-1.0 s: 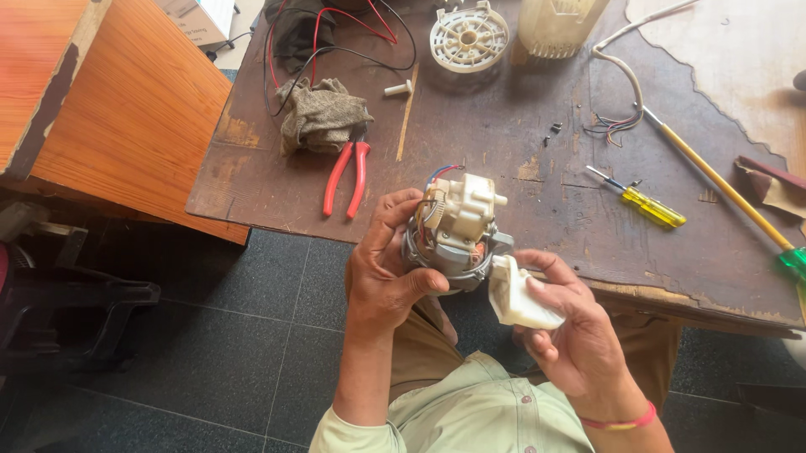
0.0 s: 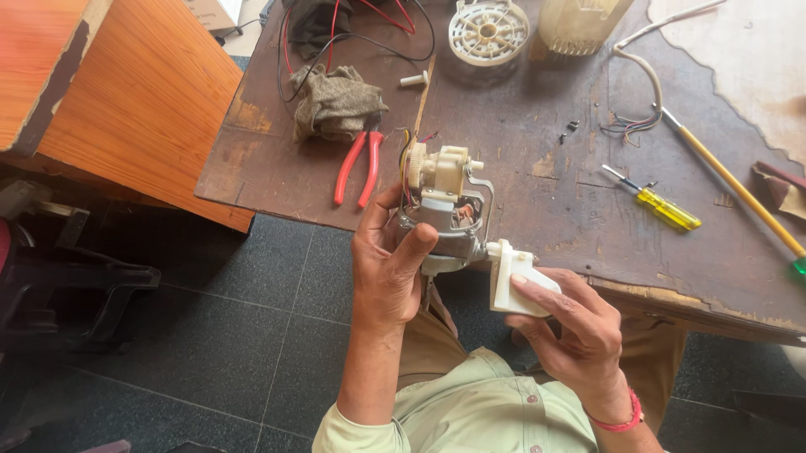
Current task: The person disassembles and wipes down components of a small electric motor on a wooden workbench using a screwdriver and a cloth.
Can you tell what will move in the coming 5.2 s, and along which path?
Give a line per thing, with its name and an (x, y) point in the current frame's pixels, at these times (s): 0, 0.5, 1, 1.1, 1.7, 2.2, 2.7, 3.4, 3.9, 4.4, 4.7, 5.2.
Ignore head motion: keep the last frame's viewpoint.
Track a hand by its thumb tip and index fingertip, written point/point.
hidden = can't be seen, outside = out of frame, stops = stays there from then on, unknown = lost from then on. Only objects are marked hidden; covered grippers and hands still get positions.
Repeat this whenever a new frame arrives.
small electric motor with plastic gearbox and bracket: (443, 216) (467, 220) (508, 129) (509, 119) (514, 107) (493, 126) (480, 128) (491, 125) (490, 136) (473, 162) (452, 175) (431, 193)
left hand: (432, 236)/(422, 179) (461, 274)/(444, 180) (512, 190)/(508, 89) (517, 175)/(507, 77) (539, 141)/(499, 75) (520, 115)/(488, 83) (502, 111)/(477, 85) (502, 123)/(463, 92) (470, 138)/(450, 100) (479, 194)/(456, 125) (438, 194)/(435, 123) (389, 212)/(402, 131)
right hand: (511, 314)/(520, 274) (511, 317)/(520, 272) (528, 206)/(553, 129) (511, 215)/(538, 137) (502, 210)/(512, 167) (515, 202)/(525, 167) (518, 216)/(523, 183) (532, 220)/(537, 168) (534, 235)/(524, 177) (521, 259)/(519, 197) (502, 269)/(508, 202) (481, 283)/(495, 212)

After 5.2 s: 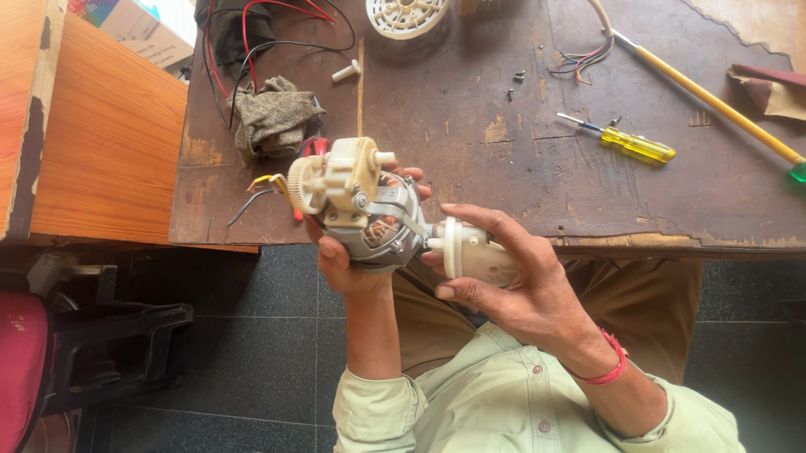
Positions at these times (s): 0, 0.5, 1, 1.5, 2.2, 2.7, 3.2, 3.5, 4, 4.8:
small electric motor with plastic gearbox and bracket: (368, 209) (370, 214) (374, 211) (380, 208) (401, 215) (396, 218) (375, 196) (370, 194) (393, 220) (446, 232)
left hand: (323, 244)/(327, 149) (323, 240)/(355, 158) (321, 234)/(373, 157) (332, 230)/(369, 155) (353, 219)/(386, 164) (338, 222)/(395, 167) (321, 212)/(359, 152) (310, 212)/(357, 150) (358, 235)/(359, 160) (420, 252)/(424, 176)
right hand: (442, 288)/(442, 210) (435, 304)/(445, 220) (442, 305)/(443, 222) (461, 302)/(455, 219) (494, 276)/(464, 211) (475, 289)/(454, 229) (471, 267)/(494, 175) (456, 285)/(455, 236) (459, 321)/(451, 278) (472, 239)/(476, 213)

